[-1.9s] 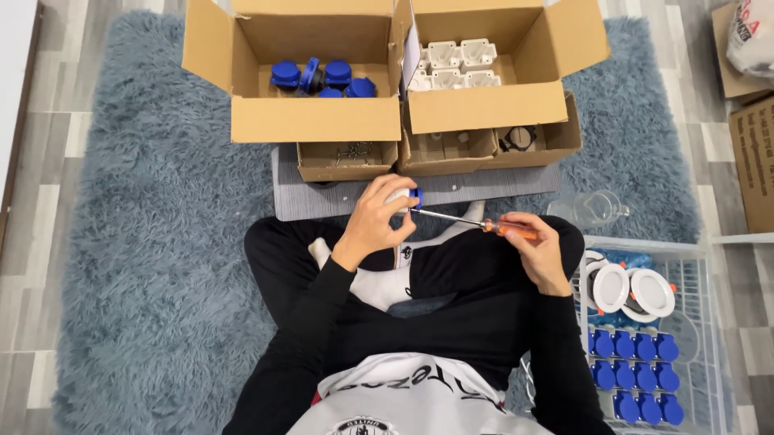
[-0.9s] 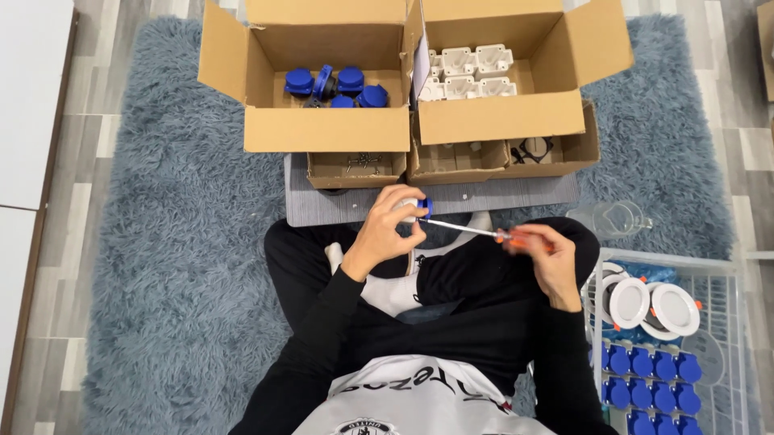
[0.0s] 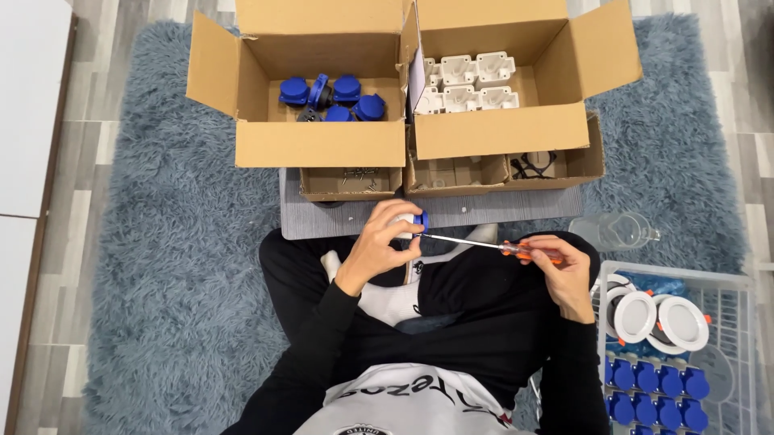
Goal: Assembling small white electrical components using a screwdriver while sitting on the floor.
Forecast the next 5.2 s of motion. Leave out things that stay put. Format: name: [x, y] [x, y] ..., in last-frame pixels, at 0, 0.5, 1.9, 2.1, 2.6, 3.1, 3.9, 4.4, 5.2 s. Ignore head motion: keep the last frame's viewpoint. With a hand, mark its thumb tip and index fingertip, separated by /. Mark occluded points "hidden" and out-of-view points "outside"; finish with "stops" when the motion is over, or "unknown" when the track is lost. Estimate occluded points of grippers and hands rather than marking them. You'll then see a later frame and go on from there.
left hand: [418, 237]/[422, 230] [423, 230]/[428, 224] [420, 236]/[425, 212] [420, 241]/[424, 224] [422, 243]/[420, 234] stops
right hand: [532, 251]/[531, 244] [545, 252]/[542, 246] [552, 245]/[543, 236] [553, 244]/[543, 237] [552, 244]/[542, 240] [550, 244]/[539, 240] [535, 243]/[521, 236] [526, 248]/[517, 238] [523, 248]/[516, 244]

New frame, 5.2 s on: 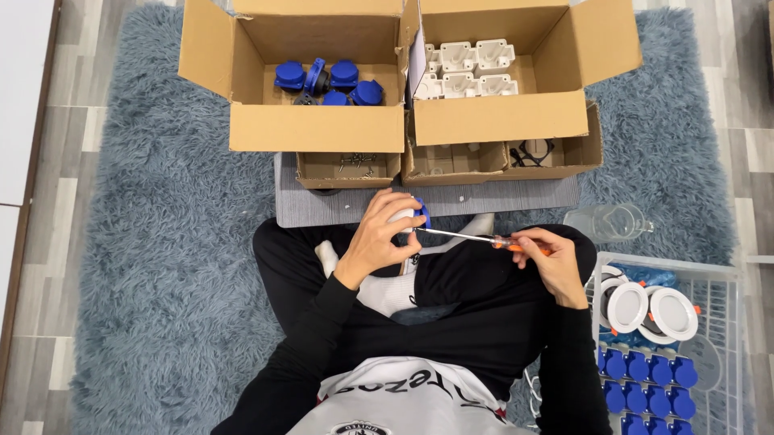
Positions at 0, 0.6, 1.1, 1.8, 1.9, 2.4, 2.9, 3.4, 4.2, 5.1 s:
orange-handled screwdriver: [493, 242] [504, 238] [495, 257] [443, 263] [438, 270] [430, 272] [431, 296] [420, 295] [420, 295] [427, 265]
blue flip-lid socket: [421, 214] [419, 215] [428, 218] [429, 218] [428, 217] [419, 217] [408, 245] [419, 273] [387, 257] [375, 255]
left hand: [414, 231]/[425, 221] [423, 225]/[424, 217] [383, 197]/[388, 196] [420, 237]/[440, 208] [415, 234]/[439, 208] [428, 235]/[437, 209] [428, 266]/[419, 239] [435, 298]/[420, 271] [400, 272]/[381, 251] [354, 246]/[374, 237]
right hand: [521, 238]/[514, 235] [528, 251]/[532, 239] [516, 261]/[517, 250] [445, 273]/[438, 266] [438, 283]/[432, 276] [431, 298]/[427, 290] [432, 285]/[426, 272] [439, 262]/[427, 255] [579, 171]/[573, 163] [441, 281]/[432, 262]

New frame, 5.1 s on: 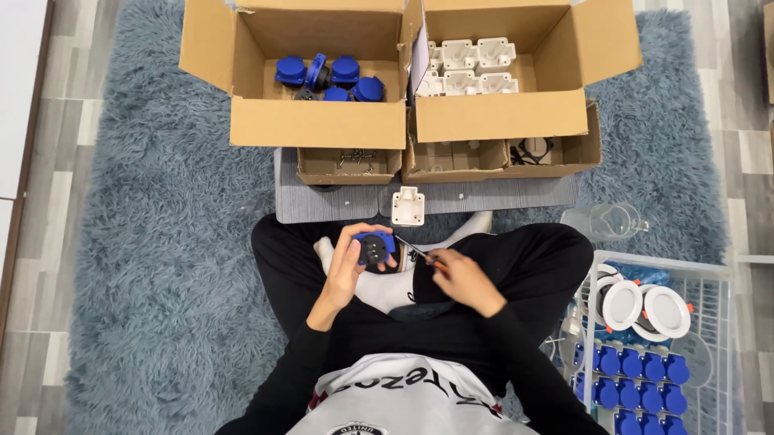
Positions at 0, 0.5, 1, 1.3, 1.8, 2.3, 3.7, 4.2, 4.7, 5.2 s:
orange-handled screwdriver: [428, 259] [459, 274] [446, 283] [446, 284] [442, 287] [435, 287] [428, 283] [426, 283] [425, 291] [424, 292]
blue flip-lid socket: [374, 249] [358, 248] [362, 255] [361, 253] [361, 257] [357, 253] [351, 248] stops
left hand: [353, 240]/[373, 231] [360, 237]/[368, 233] [373, 243]/[376, 242] [373, 240]/[373, 243] [377, 243]/[376, 248] [374, 237]/[371, 246] [375, 236]/[363, 243] [374, 229]/[365, 240] stops
right hand: [438, 274]/[429, 256] [469, 288]/[469, 270] [457, 293]/[457, 278] [456, 292]/[456, 280] [456, 292]/[447, 287] [442, 295]/[445, 279] [441, 289]/[443, 273] [437, 293]/[434, 280] [436, 299]/[430, 285] [434, 299]/[433, 283]

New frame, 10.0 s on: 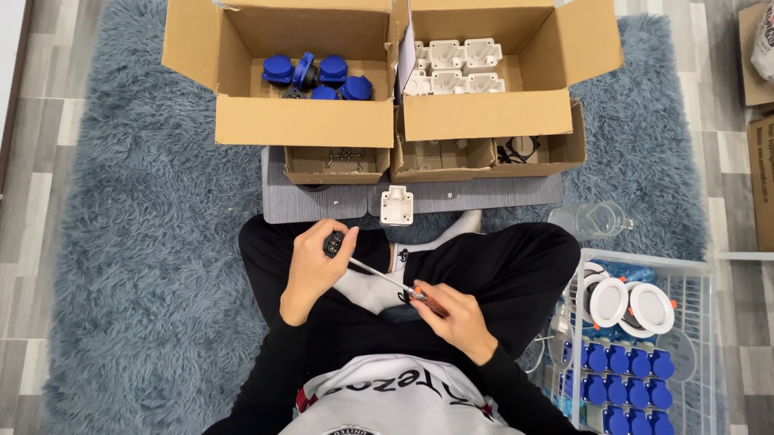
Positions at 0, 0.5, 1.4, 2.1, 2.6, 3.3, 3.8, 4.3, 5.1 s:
orange-handled screwdriver: [408, 290] [406, 291] [401, 291] [405, 284] [408, 264] [396, 260] stops
blue flip-lid socket: [335, 244] [333, 246] [328, 247] [326, 242] [357, 253] [399, 281] [405, 291] [407, 297] [404, 300]
left hand: [356, 230]/[349, 243] [353, 234]/[346, 239] [349, 228]/[346, 242] [341, 226]/[337, 235] [381, 266]/[367, 237] [399, 263]/[417, 273] [397, 266]/[415, 281] [394, 267]/[413, 283] [397, 275]/[410, 305]
right hand: [415, 304]/[415, 286] [412, 306]/[412, 288] [411, 309]/[410, 294] [415, 300]/[411, 287] [413, 282]/[407, 263] [390, 301]/[403, 258] [389, 303]/[404, 266] [391, 315]/[407, 272] [440, 290]/[417, 289]

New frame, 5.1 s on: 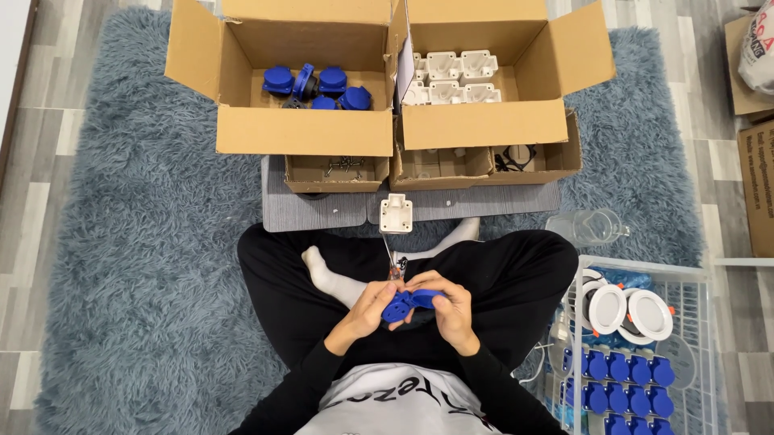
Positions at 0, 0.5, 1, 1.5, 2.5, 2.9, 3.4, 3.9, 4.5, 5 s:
blue flip-lid socket: [402, 304] [399, 303] [400, 299] [402, 301] [400, 297] [401, 301] [402, 290] [397, 274] stops
left hand: [394, 280]/[407, 309] [390, 278]/[404, 306] [390, 274]/[411, 288] [389, 273]/[410, 289] [392, 267]/[412, 288] [393, 274]/[409, 303] [393, 269]/[415, 277] [411, 295]/[401, 262] [392, 276]/[398, 259] [405, 294]/[400, 260]
right hand: [437, 295]/[414, 293] [424, 301]/[410, 290] [384, 312]/[402, 276] [392, 319]/[403, 281] [386, 318]/[403, 279] [438, 282]/[416, 281] [387, 307]/[403, 268] [414, 284]/[411, 255] [408, 286]/[403, 267] [411, 283]/[408, 265]

